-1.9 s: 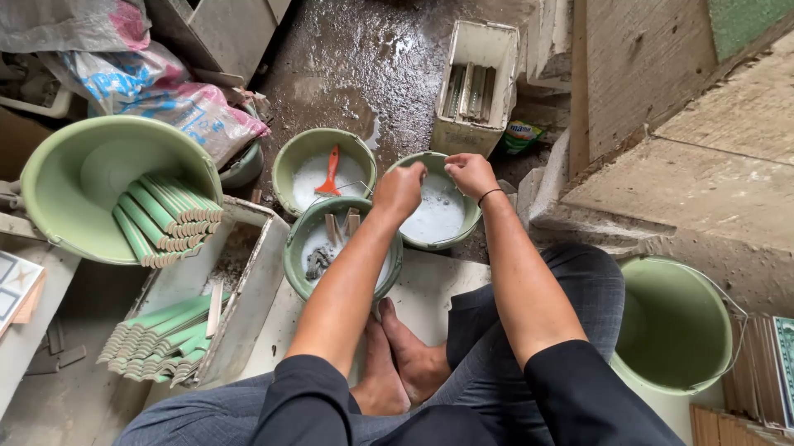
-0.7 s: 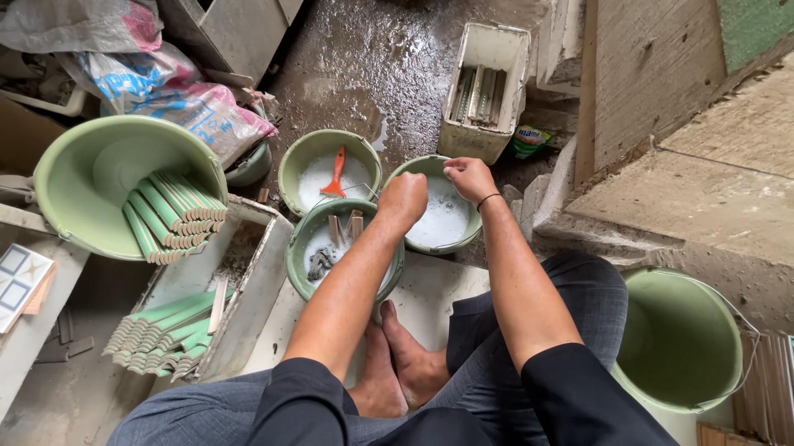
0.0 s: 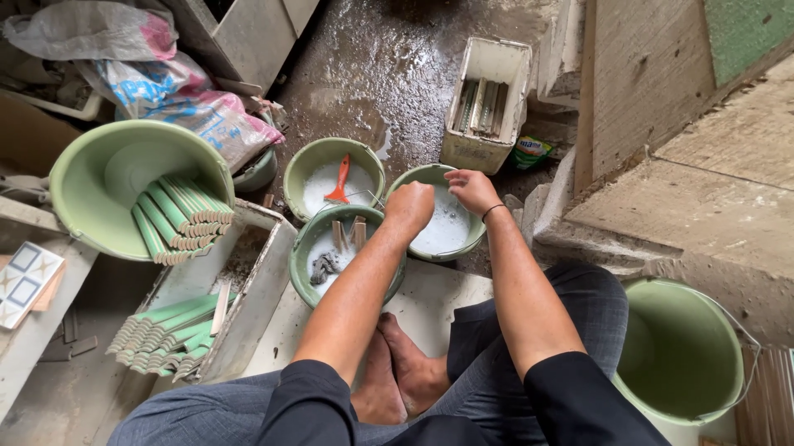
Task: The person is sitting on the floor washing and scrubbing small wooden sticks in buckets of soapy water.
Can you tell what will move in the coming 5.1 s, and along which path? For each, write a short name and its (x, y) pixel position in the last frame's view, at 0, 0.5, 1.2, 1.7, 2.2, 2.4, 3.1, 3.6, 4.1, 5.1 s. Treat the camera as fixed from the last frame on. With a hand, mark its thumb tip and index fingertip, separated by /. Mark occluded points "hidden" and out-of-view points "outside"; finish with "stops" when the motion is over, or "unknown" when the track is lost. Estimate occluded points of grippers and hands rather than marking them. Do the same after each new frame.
green ceramic trim strip: hidden (437, 170) (148, 222) (145, 243) (151, 242) (151, 243) (138, 238) stops
green trim strip with tan back: (339, 235) (339, 235) (339, 235) (339, 235) (339, 235) (339, 235) (339, 235) (339, 235) (339, 235) (345, 250)
grey scouring cloth: (324, 268) (324, 268) (324, 268) (324, 268) (324, 268) (324, 268) (324, 268) (324, 268) (356, 253) (379, 232)
left hand: (421, 198)/(422, 207) (428, 176)/(432, 168) (124, 244)/(106, 251) (162, 261)/(151, 257) (174, 268)/(154, 259) (168, 267)/(152, 260) (166, 277)/(123, 254) (318, 272)/(321, 281) (334, 244)/(331, 234) (340, 249)/(334, 238)
right hand: (450, 191)/(444, 177) (440, 198)/(443, 191) (442, 212)/(441, 201) (441, 219)/(442, 210) (439, 218)/(441, 210) (437, 216)/(439, 208) (423, 201)/(415, 190) (353, 261)/(348, 256) (344, 260)/(350, 247) (370, 238)/(376, 212)

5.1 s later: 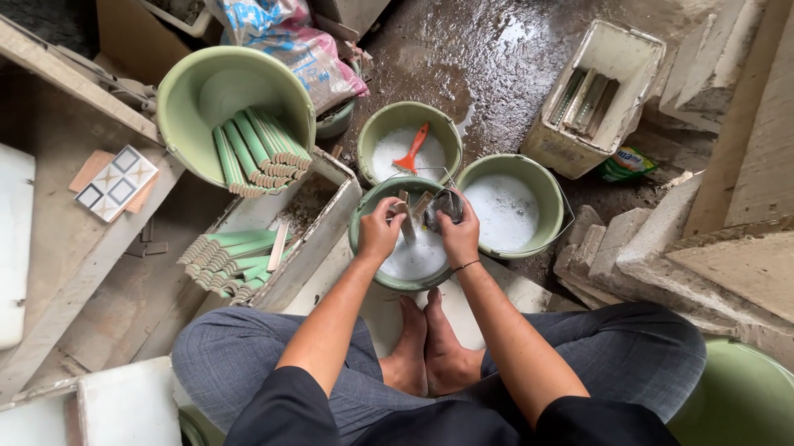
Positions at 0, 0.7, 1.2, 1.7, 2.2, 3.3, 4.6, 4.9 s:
grey scouring cloth: (444, 207) (413, 207) (442, 212) (435, 223) stops
left hand: (403, 215)/(399, 203) (400, 209)/(405, 202) (418, 214)/(423, 209) (415, 218)/(421, 225) (419, 214)/(428, 223) stops
right hand: (436, 212)/(449, 187) (420, 213)/(414, 197) (454, 198)/(448, 194) (432, 203)/(427, 211) (422, 205)/(419, 210) (428, 197)/(424, 208) (426, 204)/(422, 209) (421, 209)/(421, 211)

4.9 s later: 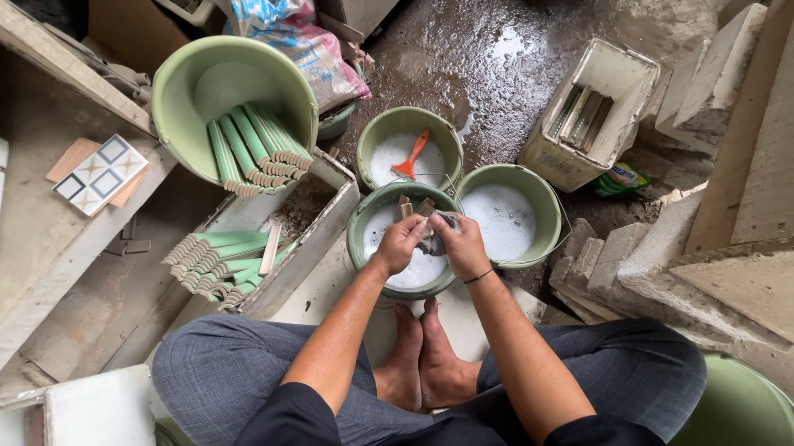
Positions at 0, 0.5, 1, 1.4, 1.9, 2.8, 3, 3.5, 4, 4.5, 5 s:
green trim strip with tan back: (417, 229) (419, 228) (415, 228) (402, 233) (401, 194) (428, 232) (432, 239) (427, 221) (427, 223) (427, 225) (426, 232)
grey scouring cloth: (434, 234) (434, 233) (433, 234) (446, 224) (450, 224) (448, 216) (457, 204) (441, 221) (439, 223) (437, 227) (450, 212)
left hand: (427, 222)/(435, 229) (426, 221)/(434, 229) (424, 221)/(431, 228) (429, 225)/(436, 210) (396, 195)/(407, 212) (429, 226)/(431, 217) (433, 235)/(435, 224) (423, 229)/(426, 218) (420, 237)/(420, 226) stops
right hand: (428, 216)/(427, 218) (433, 214)/(429, 217) (431, 214)/(428, 217) (432, 233)/(438, 218) (444, 208)/(453, 203) (439, 209)/(441, 205) (450, 198)/(452, 194) (437, 214)/(435, 208) (434, 214)/(431, 210) (429, 217)/(430, 214) (442, 205)/(444, 202)

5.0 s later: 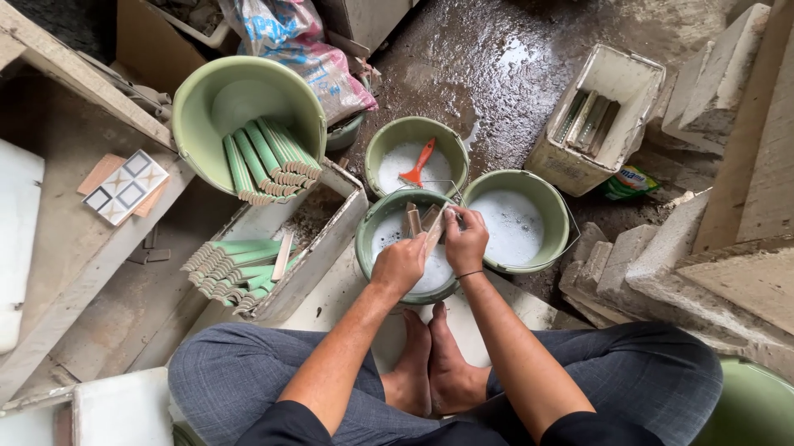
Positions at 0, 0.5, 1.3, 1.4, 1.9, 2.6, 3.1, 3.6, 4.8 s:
green trim strip with tan back: (432, 237) (435, 229) (405, 218) (403, 218) (415, 221) (414, 221) (408, 218) (423, 223) (425, 221)
grey scouring cloth: (455, 217) (461, 210) (422, 257) (422, 259) (428, 240) (423, 246) (421, 260) (429, 237) (448, 225)
left hand: (425, 245)/(425, 237) (429, 238)/(431, 226) (398, 214)/(398, 207) (398, 213)/(397, 206) (407, 218)/(408, 209) (411, 218)/(407, 204) (405, 213)/(400, 199) (415, 221)/(418, 205) (421, 220)/(425, 227)
right hand: (447, 210)/(450, 207) (451, 204)/(454, 198) (412, 259)/(408, 257) (412, 264)/(408, 261) (418, 240)/(415, 233) (418, 249)/(415, 243) (412, 264)/(410, 259) (425, 237)/(424, 231) (450, 200)/(447, 194)

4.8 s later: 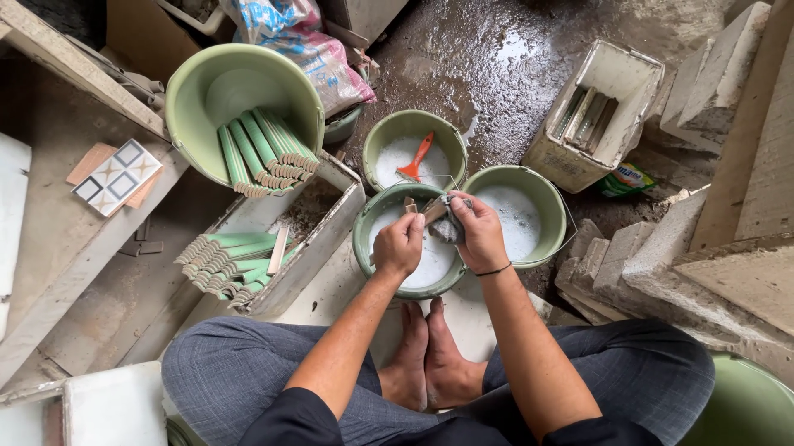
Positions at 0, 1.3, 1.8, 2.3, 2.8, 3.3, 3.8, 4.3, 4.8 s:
green trim strip with tan back: (426, 218) (428, 226) (400, 231) (414, 189) (381, 203) (418, 220) (446, 241) (437, 244) (435, 241)
grey scouring cloth: (449, 222) (447, 229) (449, 234) (458, 225) (415, 238) (431, 230) (477, 205) (463, 204) (462, 206)
left hand: (421, 216)/(425, 223) (422, 224)/(421, 238) (418, 222)/(410, 226) (408, 208)/(406, 221) (379, 199)/(381, 207) (414, 217)/(418, 229) (445, 243)/(441, 248) (436, 245)/(431, 251) (434, 241)/(435, 245)
right hand: (451, 197)/(448, 191) (454, 197)/(449, 207) (446, 206)/(446, 211) (455, 208)/(457, 205) (420, 221)/(412, 219) (422, 225)/(423, 220) (467, 196)/(474, 191) (459, 198)/(459, 197) (454, 197)/(454, 195)

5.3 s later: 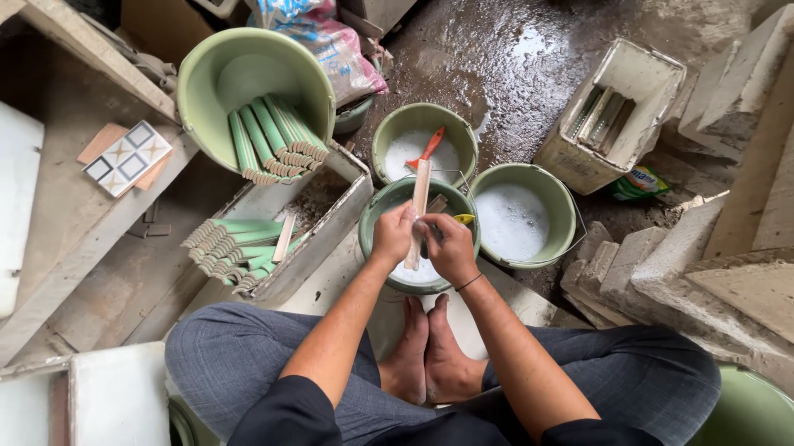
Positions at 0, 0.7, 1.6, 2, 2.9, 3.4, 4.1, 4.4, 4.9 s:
green trim strip with tan back: (418, 213) (421, 209) (440, 218) (440, 226) (436, 229) (429, 240) (377, 203) (371, 197) (440, 193)
grey scouring cloth: (429, 232) (429, 237) (472, 217) (478, 222) (469, 207) (473, 203) (396, 236) (412, 239) (447, 239)
left hand: (410, 208)/(417, 200) (413, 204)/(418, 197) (425, 226)/(438, 221) (426, 235)/(442, 234) (437, 223)/(451, 209) (425, 215)/(450, 240) (366, 183)/(383, 181) (362, 180)/(371, 185) (443, 183)/(432, 159)
right hand: (422, 225)/(419, 221) (420, 228)/(420, 226) (475, 192)/(474, 183) (475, 196)/(476, 189) (482, 190)/(484, 180) (458, 197)/(461, 188) (391, 256)/(384, 251) (410, 247)/(405, 233) (530, 201)/(530, 202)

